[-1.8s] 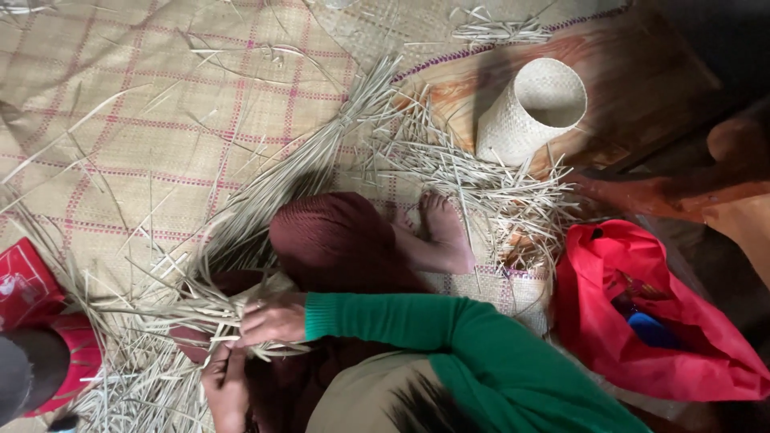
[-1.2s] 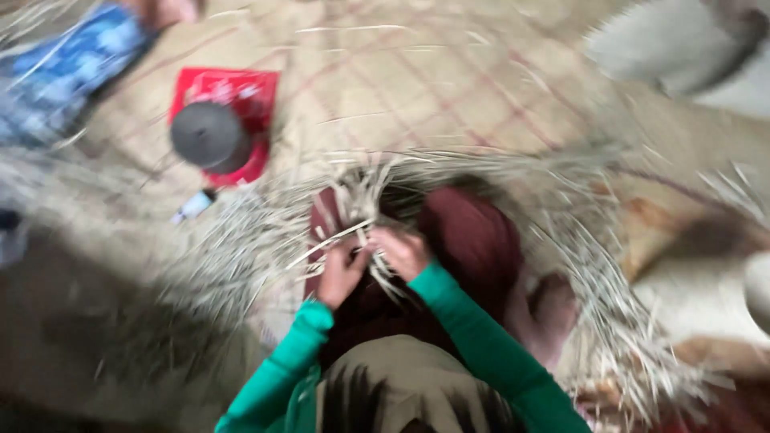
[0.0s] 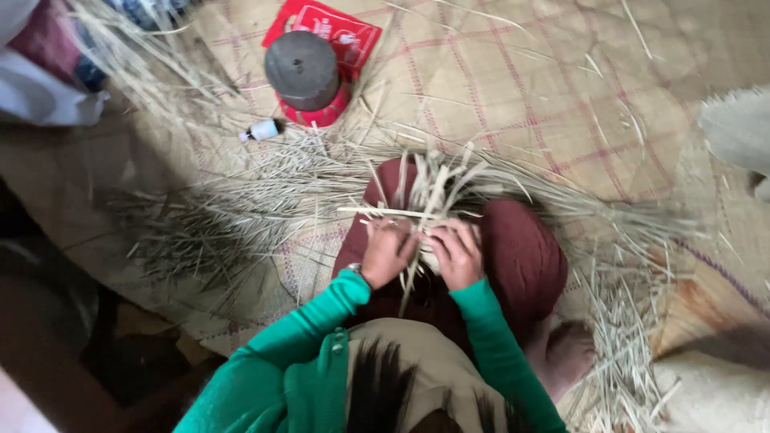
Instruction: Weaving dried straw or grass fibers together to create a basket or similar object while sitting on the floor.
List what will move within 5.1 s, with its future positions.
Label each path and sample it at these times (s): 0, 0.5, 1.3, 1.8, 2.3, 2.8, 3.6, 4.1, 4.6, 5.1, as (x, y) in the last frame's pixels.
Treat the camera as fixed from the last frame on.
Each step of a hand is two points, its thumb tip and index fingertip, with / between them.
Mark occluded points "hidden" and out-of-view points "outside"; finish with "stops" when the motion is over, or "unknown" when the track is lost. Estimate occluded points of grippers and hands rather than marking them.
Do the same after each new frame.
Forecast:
partly woven straw basket: (431, 231) (424, 231) (428, 225) (430, 218) (431, 217) (433, 216) (426, 215) (441, 222) (447, 219) (424, 199)
left hand: (420, 235)/(413, 238) (417, 236)/(409, 235) (421, 220)/(414, 216) (411, 213)/(413, 196) (429, 226)/(421, 193) (430, 214)/(422, 189) (419, 216)/(412, 207) (422, 224)/(418, 226) (416, 221)/(414, 221) (404, 206)/(401, 211)
right hand: (429, 238)/(430, 232) (423, 237)/(427, 237) (423, 237)/(423, 231) (431, 228)/(440, 222) (427, 228)/(433, 223) (428, 229)/(430, 218) (421, 225)/(415, 219) (466, 229)/(465, 220) (678, 315)/(713, 314) (666, 328)/(659, 302)

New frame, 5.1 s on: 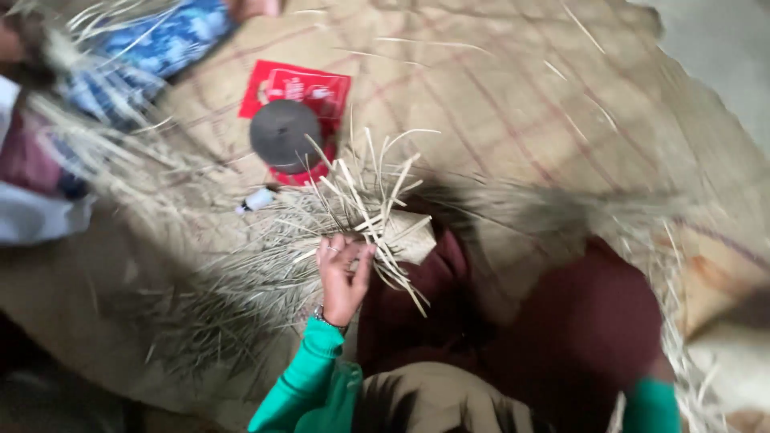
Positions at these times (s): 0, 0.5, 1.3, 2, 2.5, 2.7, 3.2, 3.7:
partly woven straw basket: (395, 235) (394, 241) (366, 247) (405, 262) (346, 232) (332, 230) (320, 234) (356, 237)
left hand: (377, 246)/(376, 251) (373, 256)/(371, 265) (355, 268)/(354, 269) (411, 274)/(407, 282) (336, 245)/(340, 255) (320, 241)/(324, 249) (312, 243)/(314, 243) (348, 244)/(348, 243)

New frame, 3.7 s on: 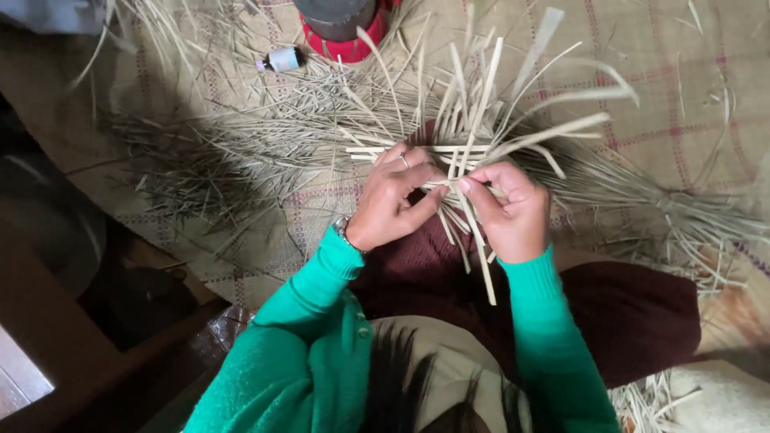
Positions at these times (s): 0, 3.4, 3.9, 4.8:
partly woven straw basket: (455, 180) (413, 193) (491, 223) (406, 184)
left hand: (448, 188)/(446, 186) (369, 197)/(372, 182) (451, 204)/(449, 209) (386, 164)/(384, 173)
right hand: (462, 183)/(466, 181) (611, 284)/(626, 275) (570, 237)/(570, 229) (545, 199)/(532, 197)

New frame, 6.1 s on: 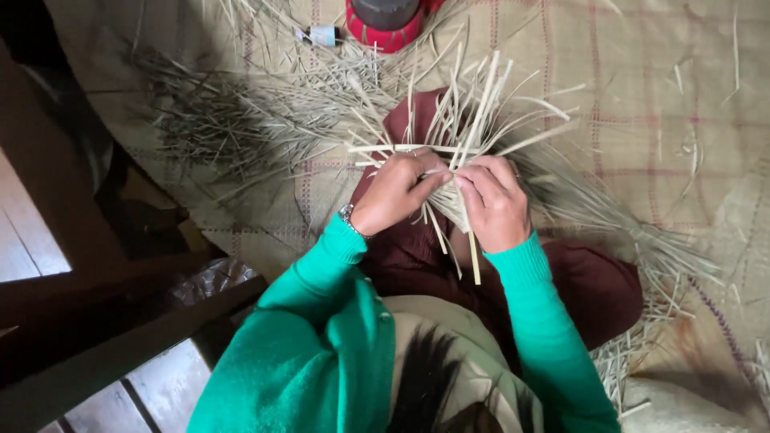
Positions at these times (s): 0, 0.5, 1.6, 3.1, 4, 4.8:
partly woven straw basket: (451, 186) (452, 187) (467, 196) (471, 193) (466, 198) (481, 207)
left hand: (442, 177)/(445, 181) (445, 185)/(447, 182) (451, 182)/(448, 188) (458, 186)/(457, 189) (458, 191)/(463, 201) (477, 196)/(476, 196)
right hand: (458, 179)/(457, 174) (458, 181)/(455, 182) (495, 192)/(487, 183) (474, 199)/(463, 194) (471, 194)/(467, 191) (484, 184)/(497, 180)

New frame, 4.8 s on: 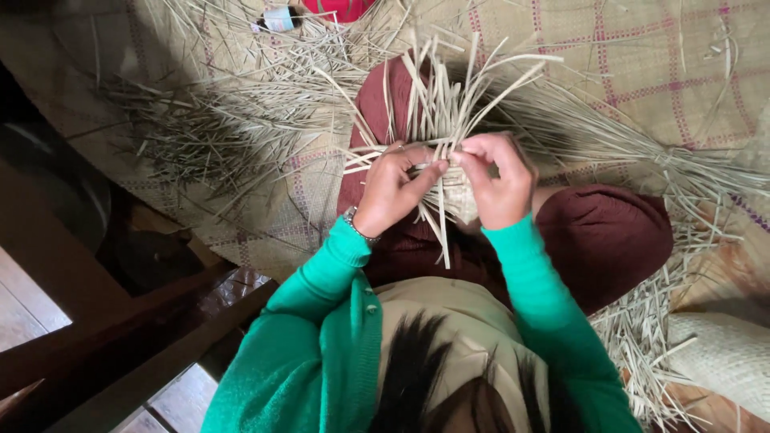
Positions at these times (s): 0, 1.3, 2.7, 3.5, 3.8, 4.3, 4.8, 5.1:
partly woven straw basket: (450, 178) (416, 143) (416, 142) (423, 144) (423, 147) stops
left hand: (444, 167)/(444, 168) (412, 147)/(409, 153) (389, 148)/(394, 152) (401, 155)/(413, 158) (406, 159)/(413, 155) (405, 157)/(406, 153) (405, 146)/(405, 148) (409, 149)/(406, 152)
right hand: (448, 153)/(461, 145) (420, 136)/(408, 128) (414, 156)/(407, 155) (422, 158)/(417, 156) (427, 154)/(420, 152) (433, 145)/(430, 149) stops

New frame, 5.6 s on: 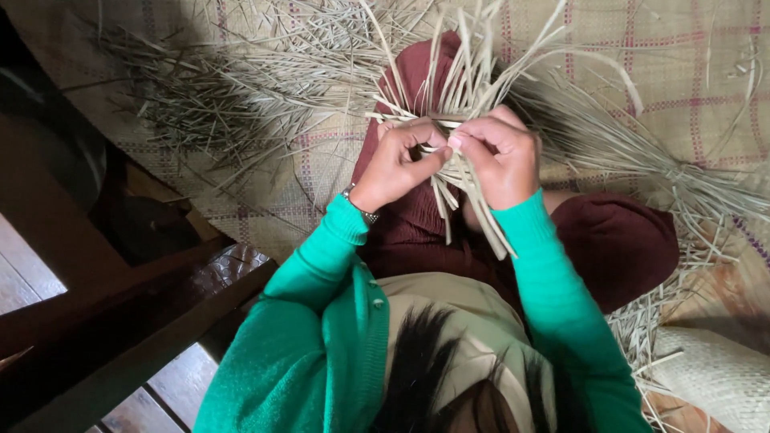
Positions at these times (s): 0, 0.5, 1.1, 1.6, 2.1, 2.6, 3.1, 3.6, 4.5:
partly woven straw basket: (457, 156) (459, 166) (465, 173) (467, 167) (482, 175) (480, 175) (480, 171) (485, 180) (518, 192)
left hand: (446, 155)/(443, 159) (449, 154)/(447, 164) (453, 165)/(459, 172) (452, 163)/(458, 170) (467, 181)/(462, 183) (466, 175)/(470, 176) (460, 170)/(464, 172) (474, 181)/(469, 182) (508, 182)/(507, 192)
right hand: (454, 138)/(455, 138) (467, 150)/(460, 149) (469, 153)/(463, 152) (462, 179)/(456, 170) (477, 148)/(483, 150) (482, 170)/(482, 167) (473, 186)/(466, 179) (489, 198)/(480, 191) (522, 171)/(530, 164)

